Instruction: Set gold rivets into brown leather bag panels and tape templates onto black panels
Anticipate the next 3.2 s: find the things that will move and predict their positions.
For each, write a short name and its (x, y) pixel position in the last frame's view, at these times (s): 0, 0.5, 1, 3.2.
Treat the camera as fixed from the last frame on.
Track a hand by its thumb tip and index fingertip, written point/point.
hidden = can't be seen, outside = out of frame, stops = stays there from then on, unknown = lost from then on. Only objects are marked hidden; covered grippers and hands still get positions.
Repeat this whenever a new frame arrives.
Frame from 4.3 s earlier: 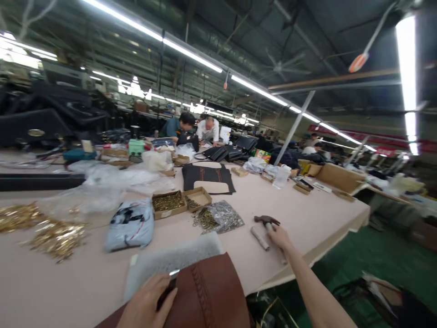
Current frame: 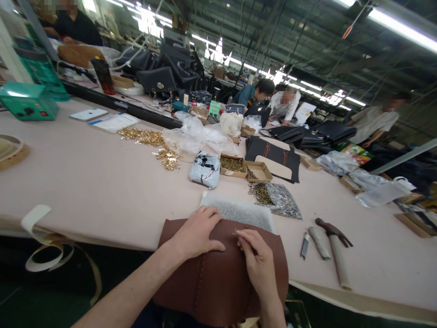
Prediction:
brown leather bag panel: (221, 271) (222, 269) (223, 261) (137, 235)
small gold metal fastener: (236, 234) (227, 239) (231, 239) hidden
left hand: (225, 247)/(225, 221) (222, 247)/(219, 226) (224, 246)/(220, 233) (138, 189)/(151, 193)

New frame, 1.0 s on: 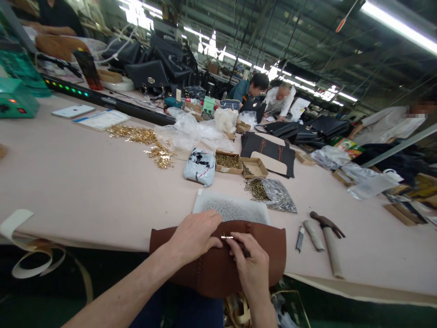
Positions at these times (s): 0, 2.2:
brown leather bag panel: (218, 259) (107, 244)
left hand: (220, 243)/(216, 231) (116, 189)/(134, 193)

